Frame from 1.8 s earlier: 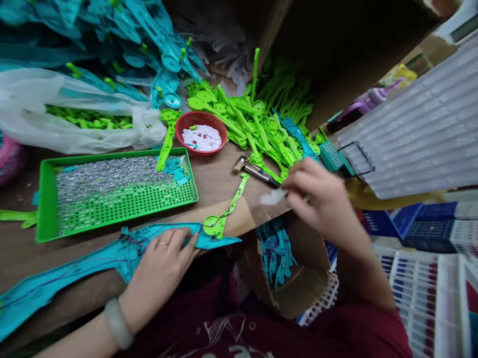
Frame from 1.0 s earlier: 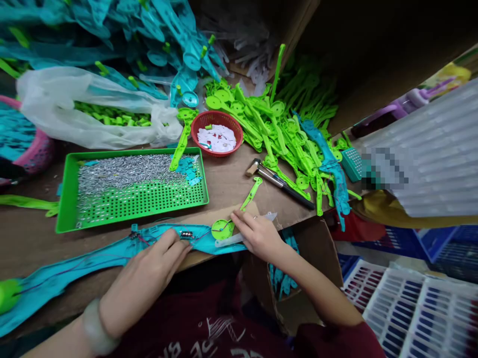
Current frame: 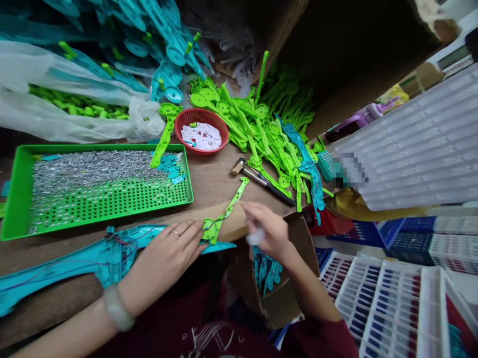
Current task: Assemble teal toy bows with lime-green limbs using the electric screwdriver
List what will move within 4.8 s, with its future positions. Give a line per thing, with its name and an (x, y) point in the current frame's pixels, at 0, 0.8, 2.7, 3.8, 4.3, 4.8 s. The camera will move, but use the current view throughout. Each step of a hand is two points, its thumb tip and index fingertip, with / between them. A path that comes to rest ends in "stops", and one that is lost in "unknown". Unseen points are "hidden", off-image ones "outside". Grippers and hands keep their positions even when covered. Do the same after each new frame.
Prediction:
teal bow half with wiring: (116, 257) (119, 252) (119, 240) (110, 252) (107, 252) (104, 252)
translucent blade insert: (255, 237) (237, 208) (235, 204) stops
lime-green limb half with wire: (226, 213) (228, 211) (224, 207) (221, 207) (233, 198) (233, 198)
small hammer: (260, 179) (260, 179) (255, 166) (256, 172) (263, 177) (263, 177)
left hand: (203, 244)/(206, 228) (209, 250)/(212, 220) (192, 251)/(224, 231) (196, 258)/(218, 228) unknown
right hand: (251, 221)/(242, 206) (230, 208)/(234, 207) (257, 158)/(255, 152) (259, 186)/(256, 173) (292, 91)/(299, 91) (327, 231)/(300, 246)

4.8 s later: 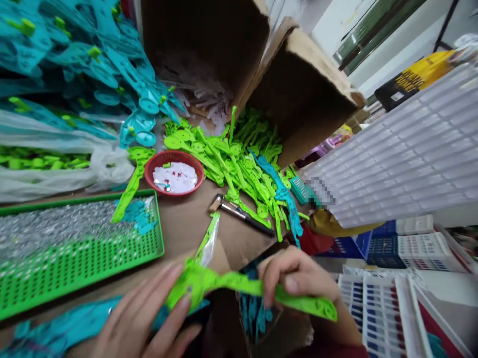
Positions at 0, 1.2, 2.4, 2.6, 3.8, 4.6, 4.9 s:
teal bow half with wiring: (34, 340) (34, 340) (34, 340) (34, 340) (112, 314) (66, 333) (28, 352)
translucent blade insert: (211, 242) (208, 236) (207, 262) (205, 262) (164, 261) stops
lime-green limb cover half: (239, 283) (197, 249) (198, 259) (196, 261) (175, 265) (168, 266) (149, 273)
left hand: (175, 312)/(189, 297) (150, 318)/(162, 286) (186, 283)/(183, 280) (186, 282)/(180, 284) (89, 311)/(107, 293) (147, 308)/(164, 277) (128, 317)/(151, 282)
right hand: (289, 282)/(269, 298) (171, 314)/(176, 269) (213, 220)/(211, 222) (215, 212)/(212, 222) (187, 261)/(192, 259) unknown

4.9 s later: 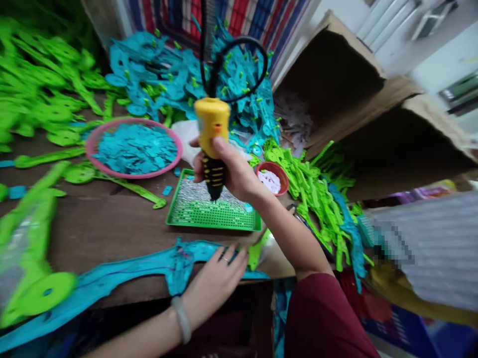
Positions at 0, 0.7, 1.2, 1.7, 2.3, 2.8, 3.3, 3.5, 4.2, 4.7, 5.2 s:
teal bow half with wiring: (179, 265) (180, 263) (180, 262) (180, 264) (178, 260) (174, 268) (175, 269) (174, 265) (171, 268) (175, 266) (170, 273)
yellow electric screwdriver: (213, 139) (278, 201) hidden hidden (272, 202) (319, 223) (302, 239) (294, 200) (271, 200) (319, 203) (324, 200)
left hand: (239, 272)/(251, 257) (237, 271)/(248, 253) (235, 271)/(248, 254) (236, 273)/(248, 255) (236, 269)/(249, 251) (234, 283)/(245, 263) (238, 282)/(246, 262) (238, 280)/(245, 262) (233, 278)/(244, 261) (230, 294)/(242, 271) (235, 282)/(249, 264)
right hand: (208, 142)/(192, 153) (252, 202)/(260, 196) unknown

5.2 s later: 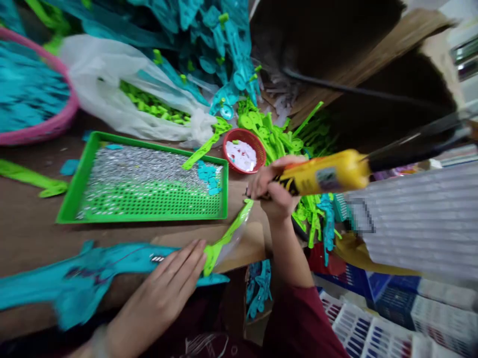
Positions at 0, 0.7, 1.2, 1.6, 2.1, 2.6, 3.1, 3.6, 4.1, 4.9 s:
teal bow half with wiring: (81, 281) (91, 277) (93, 273) (122, 253) (134, 239) (139, 247) (137, 248) (148, 243) (146, 240) (152, 238)
lime-green limb cover half: (226, 239) (233, 231) (239, 226) stops
left hand: (193, 273)/(212, 252) (100, 250)/(109, 237) (64, 252)/(81, 226) (106, 287)/(126, 256) (107, 287)/(140, 257) (110, 246)/(122, 256) (116, 262)/(142, 255) (134, 263)/(148, 254) (140, 254)/(148, 255) (142, 260)/(161, 252)
right hand: (264, 179)/(268, 161) (103, 212)/(60, 180) (116, 286)/(99, 271) (132, 244)/(129, 246) (141, 237)/(140, 239) (130, 290)/(124, 267) (159, 288)/(145, 284) (179, 249)/(174, 245) (161, 246)/(157, 250) (172, 239)/(168, 248)

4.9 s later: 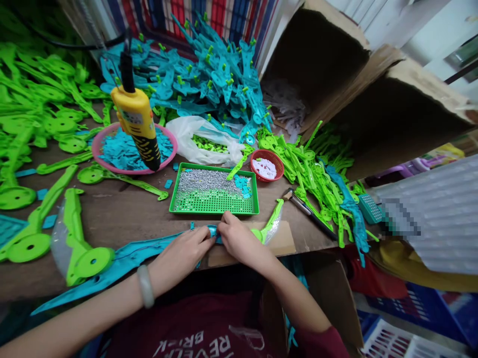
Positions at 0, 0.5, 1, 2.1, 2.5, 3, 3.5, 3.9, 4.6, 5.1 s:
teal bow half with wiring: (208, 234) (205, 235) (201, 237) (196, 239) (196, 239) (194, 238) (195, 237) (196, 236) (196, 231) (197, 232)
left hand: (205, 247)/(214, 244) (207, 246)/(221, 238) (202, 247)/(219, 238) (199, 250)/(218, 238) (200, 250)/(220, 238) (198, 251)/(219, 237) (203, 253)/(219, 234) (205, 262)/(209, 242) (201, 258)/(206, 242) (202, 255)/(204, 244)
right hand: (222, 232)/(220, 238) (234, 237)/(231, 237) (240, 247)/(236, 243) (245, 243)/(245, 241) (238, 255)/(234, 250) (234, 263)/(233, 248) (236, 256)/(233, 248) (234, 258)/(233, 250) (208, 237)/(209, 234) (212, 235)/(216, 237)

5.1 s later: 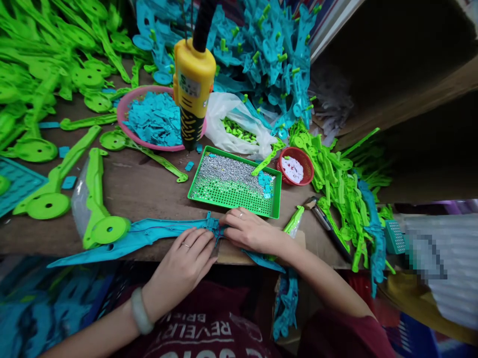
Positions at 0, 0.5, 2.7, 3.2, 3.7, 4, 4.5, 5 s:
teal bow half with wiring: (212, 228) (216, 227) hidden hidden (219, 272) (211, 247) (199, 238) (176, 237)
teal bow cover half: hidden hidden (370, 50) (335, 202) (287, 204) (276, 179) stops
right hand: (228, 235)/(230, 237) (233, 242)/(228, 233) (356, 79)/(357, 77) (343, 235)/(331, 226) (291, 223)/(300, 199) (283, 198)/(289, 180) (203, 245)/(205, 243) (180, 235)/(182, 239)

